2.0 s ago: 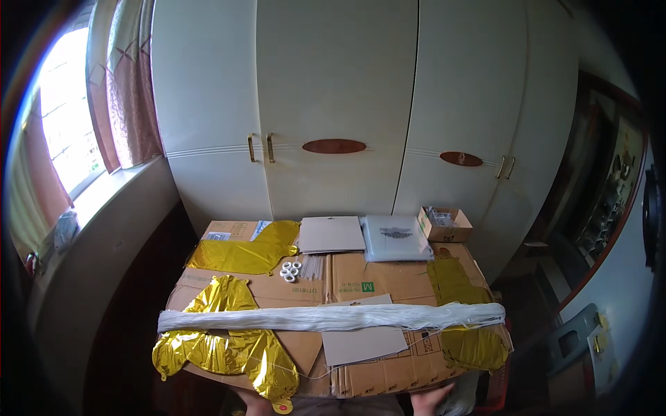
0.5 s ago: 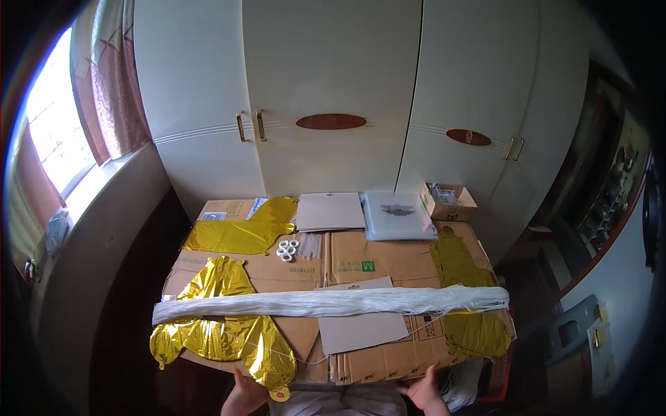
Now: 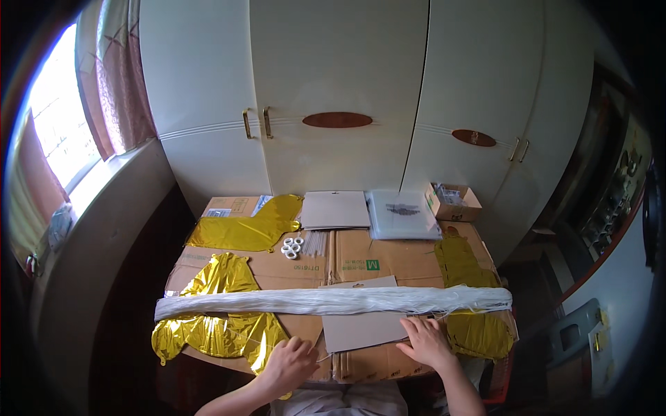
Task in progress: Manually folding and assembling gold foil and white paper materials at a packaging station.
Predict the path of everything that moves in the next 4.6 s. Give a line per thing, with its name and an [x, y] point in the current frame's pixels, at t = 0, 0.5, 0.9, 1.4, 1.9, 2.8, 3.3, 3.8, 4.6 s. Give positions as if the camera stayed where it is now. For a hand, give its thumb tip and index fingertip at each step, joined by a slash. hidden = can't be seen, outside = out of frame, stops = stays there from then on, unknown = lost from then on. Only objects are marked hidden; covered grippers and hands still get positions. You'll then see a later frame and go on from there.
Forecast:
white ribbon strand: [317, 360] [351, 288] [338, 267] [343, 256] [334, 267] [355, 233] [353, 221] [345, 230] [346, 248]
left hand: [314, 366]/[312, 361] [339, 304]/[334, 297] [339, 278]/[334, 275] [336, 244]/[334, 245] [323, 240]/[321, 239] [311, 236]/[308, 235] [293, 216]/[306, 207] [283, 226]/[301, 214] [315, 240]/[307, 252]
right hand: [400, 340]/[405, 320] [368, 297]/[372, 294] [336, 264]/[341, 246] [342, 256]/[343, 249] [342, 274]/[341, 278] [402, 221]/[398, 227] [381, 229]/[379, 233] [376, 236]/[375, 240] [384, 234]/[375, 241]

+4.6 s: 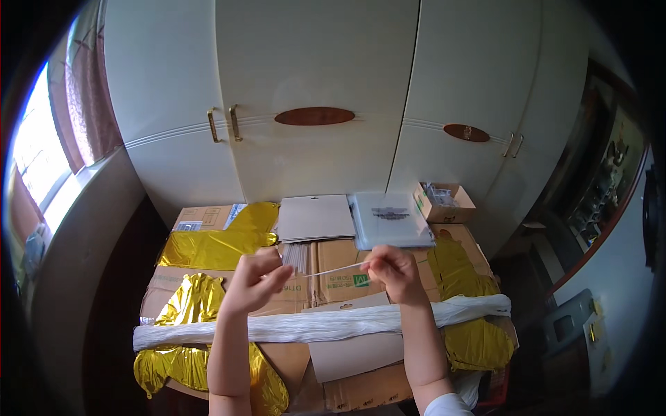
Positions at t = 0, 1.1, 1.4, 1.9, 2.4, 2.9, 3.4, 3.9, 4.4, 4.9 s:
white ribbon strand: [328, 271] [290, 230] [280, 253] [313, 282] [306, 268] [318, 281] [316, 268] [320, 272] [322, 261] [320, 260]
left hand: [289, 270]/[281, 284] [289, 255]/[294, 231] [272, 260]/[283, 262] [303, 278]/[309, 269] [306, 282]/[318, 277] [310, 281]/[320, 275] [314, 283]/[326, 275] [311, 276]/[314, 270] [316, 272]/[325, 260] [316, 278]/[326, 263]
right hand: [374, 262]/[363, 269] [320, 292]/[319, 291] [319, 286]/[318, 286] [326, 292]/[323, 291] [326, 278]/[325, 278] [331, 278]/[331, 277] [324, 277]/[324, 276] [332, 274]/[332, 272] [331, 269]/[335, 266] [330, 263]/[327, 260]

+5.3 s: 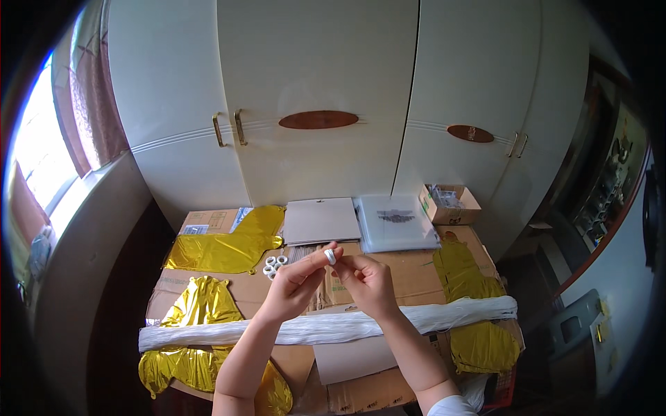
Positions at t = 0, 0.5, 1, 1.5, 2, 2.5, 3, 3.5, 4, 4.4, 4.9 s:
white ribbon strand: [330, 257] [331, 277] [332, 287] [328, 288] [324, 271] [293, 273] [275, 275] [263, 275] [261, 276] [262, 277] hidden
left hand: [322, 272]/[337, 254] [327, 286]/[335, 279] [331, 296]/[334, 291] [329, 294]/[316, 276] [324, 273]/[307, 264] [260, 260]/[260, 255] [261, 271]/[263, 269] [258, 269]/[260, 265] [251, 275]/[258, 270] [259, 281]/[261, 276] [263, 278]/[258, 277]
right hand: [336, 265]/[333, 262] [342, 277]/[335, 261] [336, 292]/[338, 280] [335, 285]/[333, 279] [333, 268]/[332, 264] [334, 262]/[332, 249] [328, 271]/[324, 255] stops

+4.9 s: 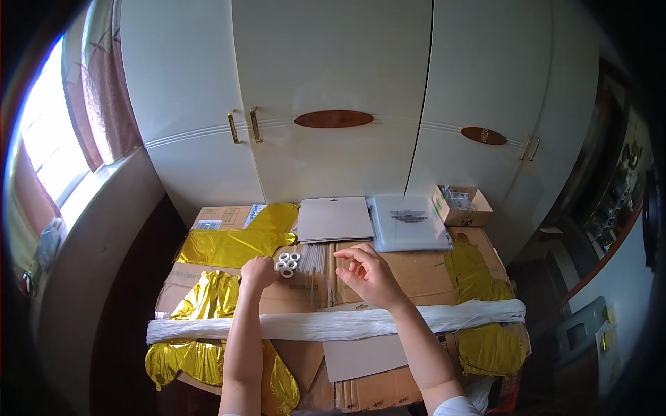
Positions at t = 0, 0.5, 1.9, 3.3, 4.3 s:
white ribbon strand: hidden hidden [325, 305] [352, 289] [331, 301]
left hand: [275, 274]/[270, 273] [277, 270]/[274, 270] [318, 302]/[319, 300] [335, 276]/[335, 272] [307, 252]/[301, 218]
right hand: [339, 271]/[337, 256] [335, 290]/[331, 286] [335, 304]/[335, 301] [334, 314]/[319, 301] [352, 281]/[354, 289]

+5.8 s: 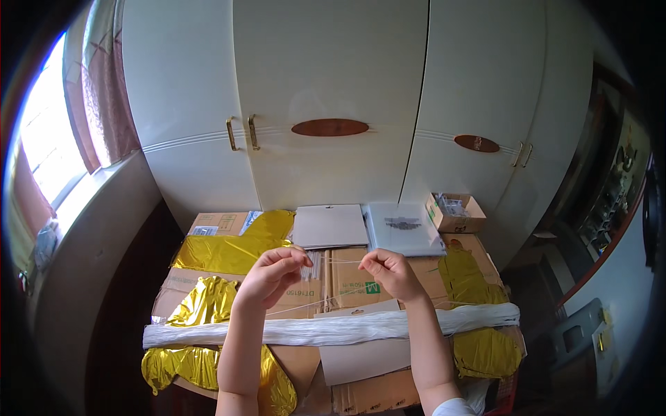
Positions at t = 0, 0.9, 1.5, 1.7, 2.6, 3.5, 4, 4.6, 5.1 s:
white ribbon strand: [338, 262] [331, 296] [312, 251] [318, 257] [315, 239] [324, 272] [322, 290] [334, 282] [338, 293]
left hand: [299, 257]/[305, 261] [306, 277]/[319, 276] [293, 257]/[311, 247] [308, 255]/[315, 252] [314, 252]/[315, 246] [319, 268]/[319, 262] [313, 276]/[323, 284] [325, 278]/[326, 273] [332, 291]/[341, 292]
right hand: [366, 261]/[361, 269] [353, 271]/[353, 275] [336, 285]/[336, 289] [331, 297]/[330, 299] [341, 287]/[345, 288] [344, 285]/[342, 288] [352, 274]/[350, 276] [352, 291]/[349, 297] [350, 274]/[350, 273]

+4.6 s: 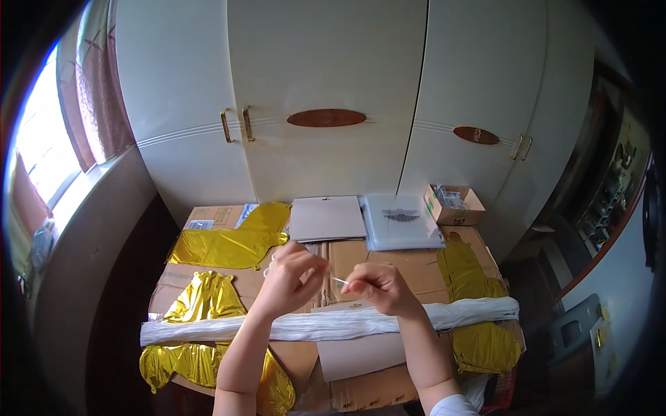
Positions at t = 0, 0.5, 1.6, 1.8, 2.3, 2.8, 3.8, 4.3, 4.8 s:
white ribbon strand: [332, 277] [336, 288] [325, 285] [331, 256] [337, 273] [331, 255] [326, 266] [321, 267] [304, 261]
left hand: [322, 272]/[324, 267] [330, 286]/[339, 287] [318, 281]/[330, 279] [319, 270]/[330, 258] [336, 280]/[341, 276] [331, 264]/[336, 255] [326, 270]/[312, 261] [324, 273]/[318, 266] [300, 259]/[301, 259]
right hand: [350, 286]/[348, 292] [349, 269]/[348, 267] [348, 267]/[346, 265] [331, 275]/[333, 270] [342, 267]/[344, 264] [334, 268]/[328, 263] [335, 268]/[334, 263] [329, 269]/[327, 263] [328, 266]/[325, 257]

